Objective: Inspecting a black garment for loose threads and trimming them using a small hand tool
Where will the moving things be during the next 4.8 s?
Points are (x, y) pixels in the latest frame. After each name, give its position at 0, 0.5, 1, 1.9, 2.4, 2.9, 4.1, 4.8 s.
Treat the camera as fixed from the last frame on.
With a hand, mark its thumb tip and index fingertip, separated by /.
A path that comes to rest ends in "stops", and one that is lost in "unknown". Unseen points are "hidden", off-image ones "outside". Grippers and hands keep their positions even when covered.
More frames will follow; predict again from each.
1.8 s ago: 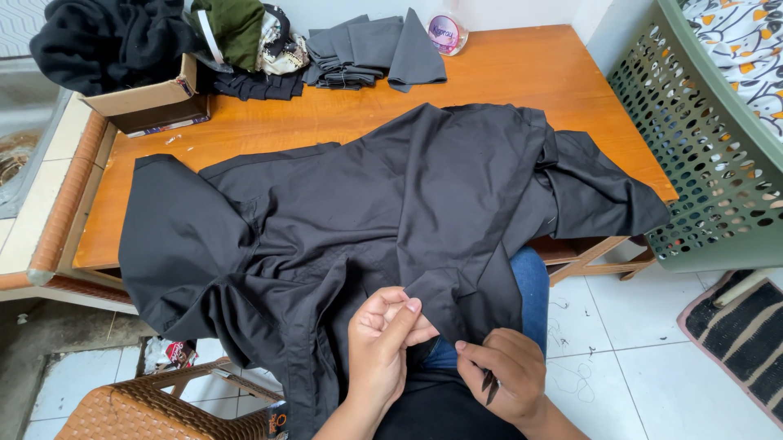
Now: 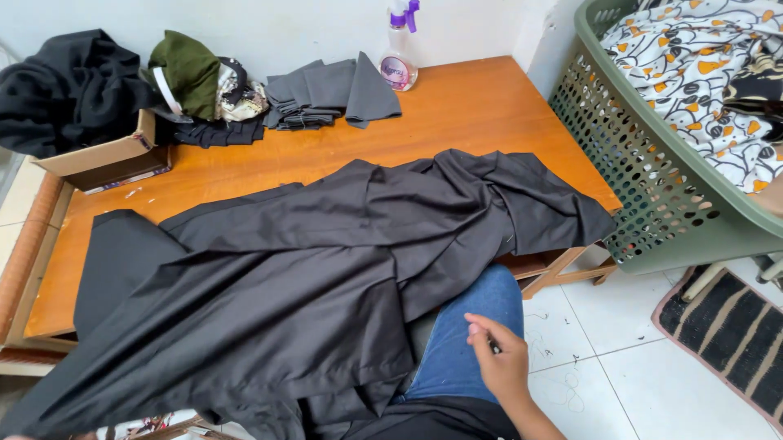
black garment: hidden hidden (327, 270) (322, 284) (311, 289) (313, 288) (320, 290) (313, 294)
small black thread snips: (493, 345) (485, 322) (444, 285) (511, 361) (527, 383) (452, 389) (466, 369) (443, 379)
right hand: (475, 328)/(466, 318) (476, 301)/(457, 300) (434, 245)/(438, 262) (489, 345)/(500, 352) (499, 359)/(498, 356) (409, 374)/(404, 372) (431, 371)/(434, 378) (436, 384)/(429, 368)

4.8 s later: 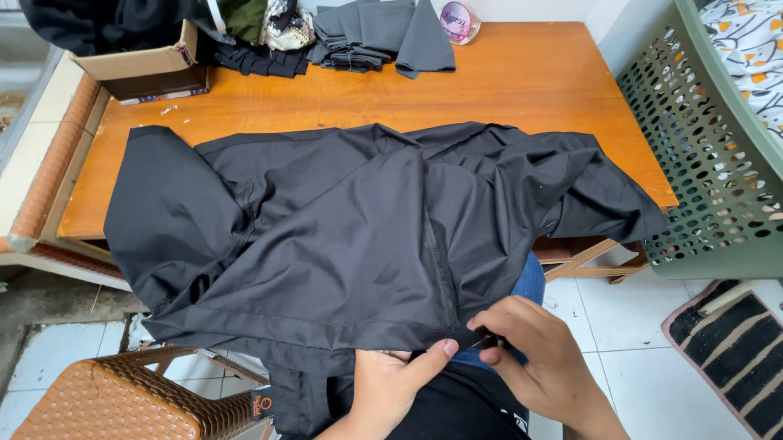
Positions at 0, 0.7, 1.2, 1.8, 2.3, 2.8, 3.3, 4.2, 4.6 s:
small black thread snips: (486, 341) (504, 346) (533, 334) (510, 336) (516, 337) (512, 321) (507, 308) (473, 321) (471, 322)
left hand: (452, 343)/(440, 312) (460, 346)/(445, 346) (454, 342)/(433, 320) (461, 342)/(448, 315) (479, 376)/(463, 376) (471, 319)/(466, 319) (445, 305)/(453, 313) (446, 305)/(448, 318) (444, 306)/(447, 321)
right hand: (479, 345)/(471, 329) (474, 327)/(479, 345) (498, 329)/(488, 337) (474, 316)/(475, 335) (472, 321)/(470, 325) (471, 311)/(467, 317) (513, 314)/(483, 298) (467, 318)/(459, 318) (463, 321)/(457, 321)

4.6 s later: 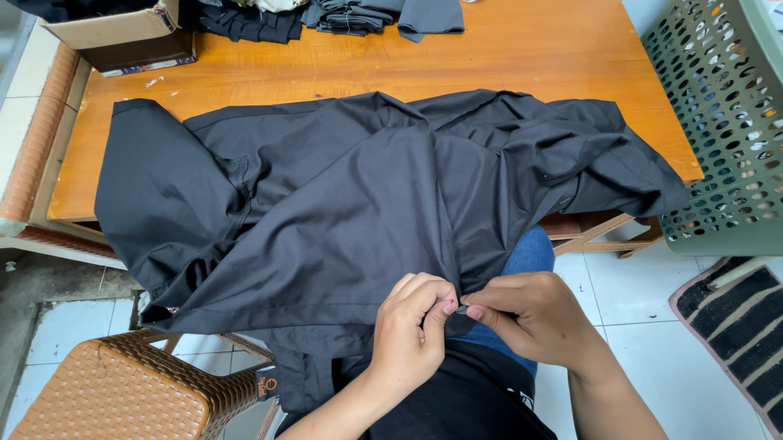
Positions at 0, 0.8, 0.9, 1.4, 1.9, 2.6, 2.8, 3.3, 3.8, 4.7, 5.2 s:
small black thread snips: (477, 310) (525, 316) (509, 320) (522, 327) (506, 364) (506, 375) (528, 330) (515, 310) (524, 359) (626, 318) (504, 306)
left hand: (448, 294)/(451, 309) (384, 424)/(386, 339) (411, 379)/(413, 329) (376, 304)/(384, 270) (394, 325)/(440, 325) (385, 317)/(407, 291) (364, 315)/(400, 289) (367, 315)/(400, 296) (365, 320)/(402, 339) (384, 311)/(402, 276) (393, 312)/(424, 274)
right hand: (469, 309)/(462, 308) (492, 311)/(500, 309) (472, 317)/(472, 289) (493, 311)/(484, 309) (458, 347)/(472, 321) (453, 362)/(464, 357) (494, 311)/(499, 293) (483, 298)/(477, 303) (480, 334)/(479, 339) (657, 292)/(620, 311) (465, 291)/(460, 274)

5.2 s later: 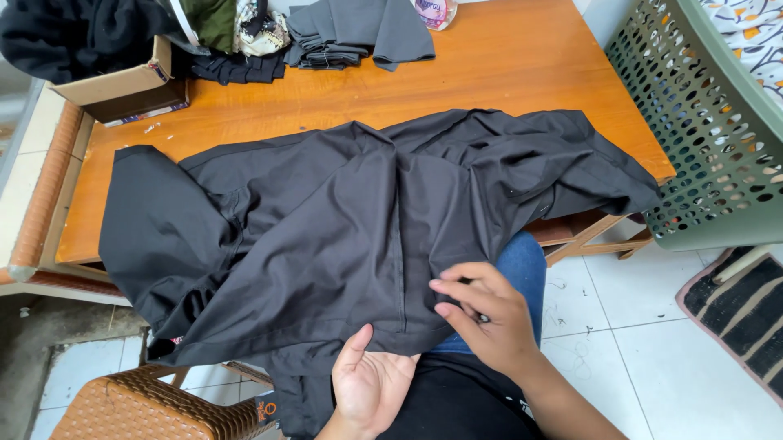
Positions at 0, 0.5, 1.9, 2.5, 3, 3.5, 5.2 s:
black garment: (352, 238) (350, 237) (350, 236) (348, 243) (337, 241) (325, 238) (326, 250)
small black thread snips: (477, 313) (469, 304) (561, 287) (518, 329) (580, 296) (557, 287) (520, 333)
left hand: (369, 326)/(399, 288) (363, 320)/(391, 289) (281, 316)/(302, 271) (329, 306)/(374, 269) (254, 145)/(277, 128) (199, 145)/(216, 132) (449, 397)/(441, 368)
right hand: (440, 302)/(433, 286) (437, 306)/(434, 293) (543, 261)/(565, 278) (528, 295)/(524, 322) (585, 260)/(587, 273) (555, 250)/(557, 260) (485, 328)/(495, 318)

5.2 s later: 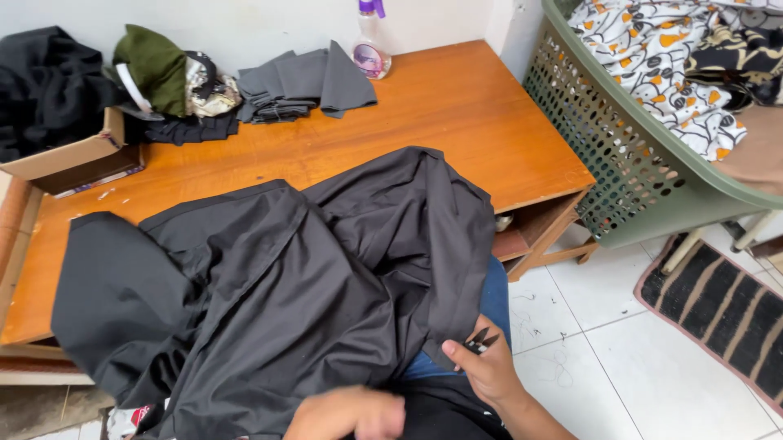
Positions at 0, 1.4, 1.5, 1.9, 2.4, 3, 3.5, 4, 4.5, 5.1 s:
small black thread snips: (477, 343) (459, 357) (458, 355) (482, 332) (478, 334) (485, 326) (461, 331) (459, 330) (492, 330) (499, 292)
left hand: (410, 412)/(402, 385) (431, 310)/(433, 293) (431, 311)/(432, 297) (437, 318)/(441, 312) (429, 320)/(432, 324) (425, 324)/(428, 333) (433, 333)/(435, 340) (435, 332)/(438, 338) (410, 320)/(418, 333) (271, 340)/(232, 340)
right hand: (445, 343)/(454, 333) (443, 348)/(440, 352) (456, 322)/(449, 344) (458, 322)/(473, 339) (452, 326)/(467, 344) (483, 318)/(468, 325) (454, 334)/(459, 318) (453, 332)/(453, 319) (475, 320)/(475, 313) (472, 283)/(491, 298)

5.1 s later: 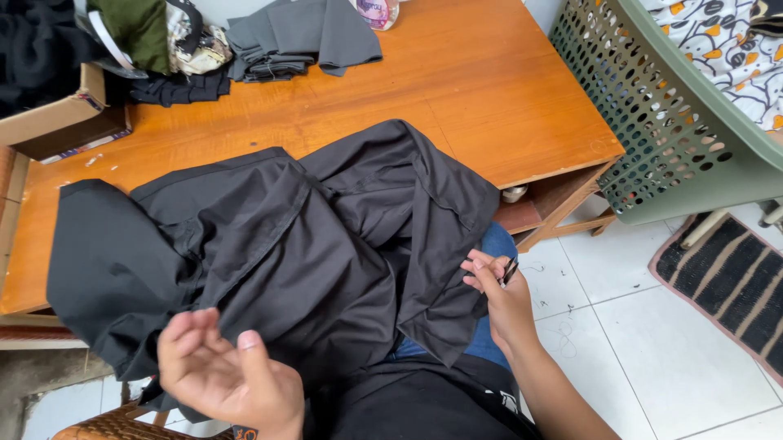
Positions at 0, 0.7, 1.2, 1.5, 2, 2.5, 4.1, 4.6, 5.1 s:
black garment: (281, 259) (309, 283) (319, 318) (335, 299) (328, 302) (335, 298) hidden (306, 313) (300, 275)
small black thread snips: (507, 273) (629, 270) (700, 290) (684, 278) (667, 279) (663, 283) hidden (598, 274) (621, 290)
left hand: (249, 331)/(202, 333) (225, 298)/(223, 282) (50, 439)/(46, 418) (68, 402)/(56, 385) (382, 232)/(371, 221) (340, 220)/(345, 220) (41, 378)/(51, 364) (107, 361)/(107, 371) outside
right hand: (477, 262)/(497, 279) (605, 250)/(622, 273) (673, 268)/(684, 286) (654, 263)/(666, 279) (636, 262)/(648, 285) (631, 266)/(644, 285) unknown

